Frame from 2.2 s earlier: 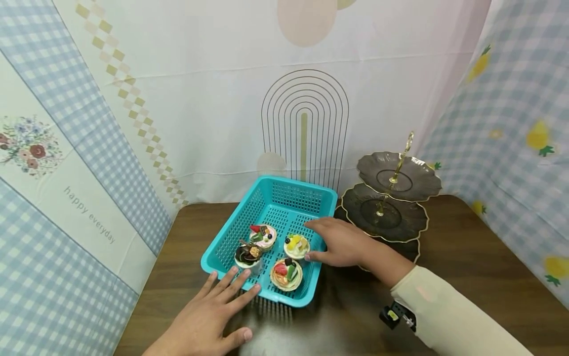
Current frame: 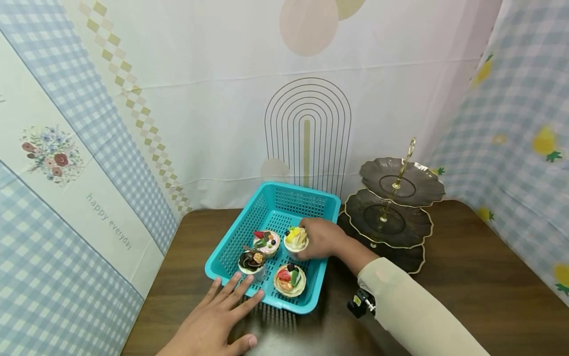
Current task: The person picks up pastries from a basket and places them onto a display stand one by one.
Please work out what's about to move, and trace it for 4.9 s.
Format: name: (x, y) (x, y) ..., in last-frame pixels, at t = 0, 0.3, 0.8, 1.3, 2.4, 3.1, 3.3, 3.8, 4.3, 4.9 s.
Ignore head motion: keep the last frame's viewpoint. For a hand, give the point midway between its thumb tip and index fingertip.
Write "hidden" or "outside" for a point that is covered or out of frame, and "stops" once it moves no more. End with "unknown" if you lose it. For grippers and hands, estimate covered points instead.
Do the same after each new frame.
cream dessert cup with yellow fruit: (296, 242) (296, 232) (300, 217) (316, 214) (379, 180) (391, 177) stops
right hand: (299, 241) (299, 231) (303, 215) (322, 210) (382, 179) (396, 175) (396, 174) (398, 176) (400, 174) (423, 173)

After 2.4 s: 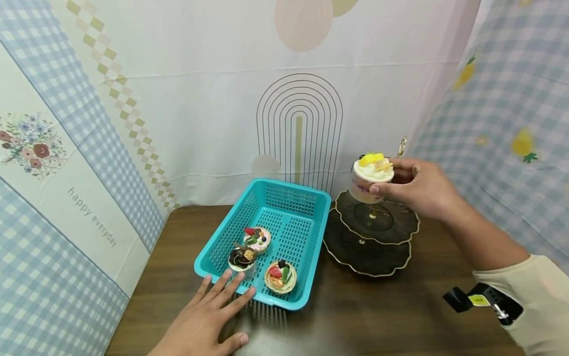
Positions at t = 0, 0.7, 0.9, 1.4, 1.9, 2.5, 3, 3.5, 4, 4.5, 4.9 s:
cream dessert cup with yellow fruit: (372, 177) (383, 174) stops
right hand: (375, 176) (388, 173) (388, 172) (390, 173) (392, 172) (415, 171) (366, 208) (315, 235) (296, 252) (289, 263) (290, 275)

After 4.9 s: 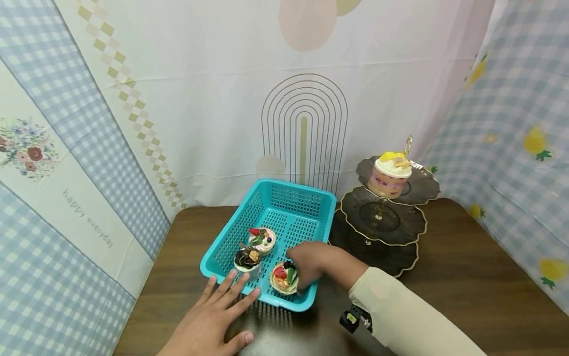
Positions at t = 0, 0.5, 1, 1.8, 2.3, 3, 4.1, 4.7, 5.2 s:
fruit cupcake with cream-colored frosting: (284, 278) (283, 278) (280, 274) (272, 264) (275, 249) (305, 225) (350, 218) (369, 215) (377, 216)
right hand: (294, 275) (292, 277) (291, 274) (278, 266) (279, 250) (311, 227) (357, 217) (371, 218) (380, 220)

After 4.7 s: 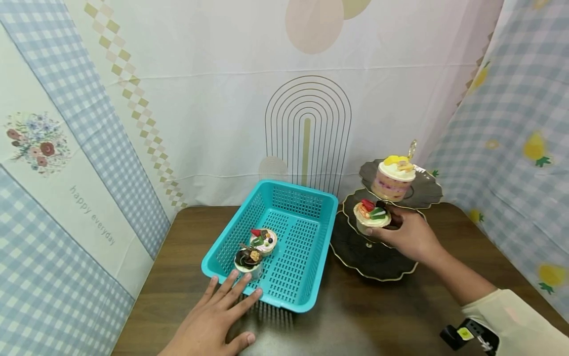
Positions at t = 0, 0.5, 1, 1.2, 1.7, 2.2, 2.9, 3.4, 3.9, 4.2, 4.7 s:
right hand: (374, 221) (382, 223) (385, 223) (385, 222) (388, 220) (379, 221) (332, 238) (304, 243) (286, 249) (279, 254) (267, 259)

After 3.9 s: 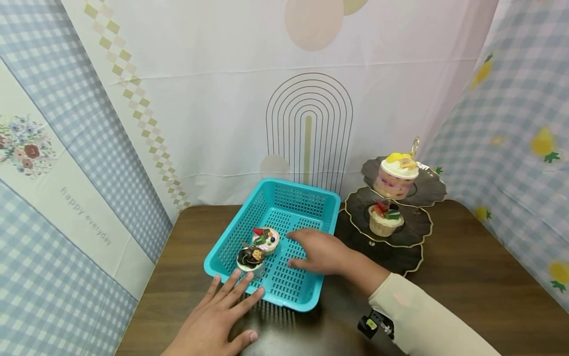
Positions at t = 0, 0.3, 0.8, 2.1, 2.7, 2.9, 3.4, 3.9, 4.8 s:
chocolate-topped dessert cup: (251, 261) (251, 261) (251, 261) (251, 264) (252, 266) (254, 267) (261, 263) (279, 253) (315, 247)
right hand: (288, 248) (281, 253) (269, 258) (258, 266) (255, 266) (257, 266) (267, 258) (283, 250) (320, 242)

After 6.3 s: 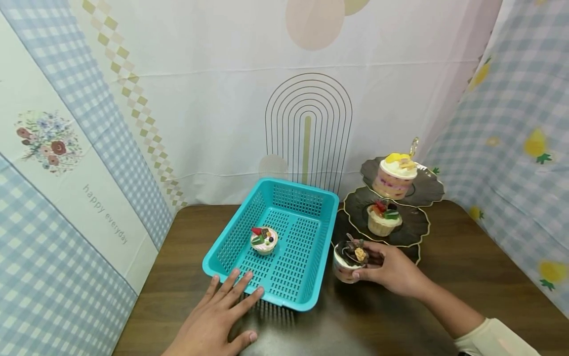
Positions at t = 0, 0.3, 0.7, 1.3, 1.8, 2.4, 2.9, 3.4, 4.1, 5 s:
chocolate-topped dessert cup: (350, 260) (350, 259) (351, 253) (353, 243) (353, 241) (355, 240) stops
right hand: (356, 256) (356, 256) (356, 251) (361, 238) (364, 240) (365, 245) (371, 252) (363, 255) (332, 247) (301, 233)

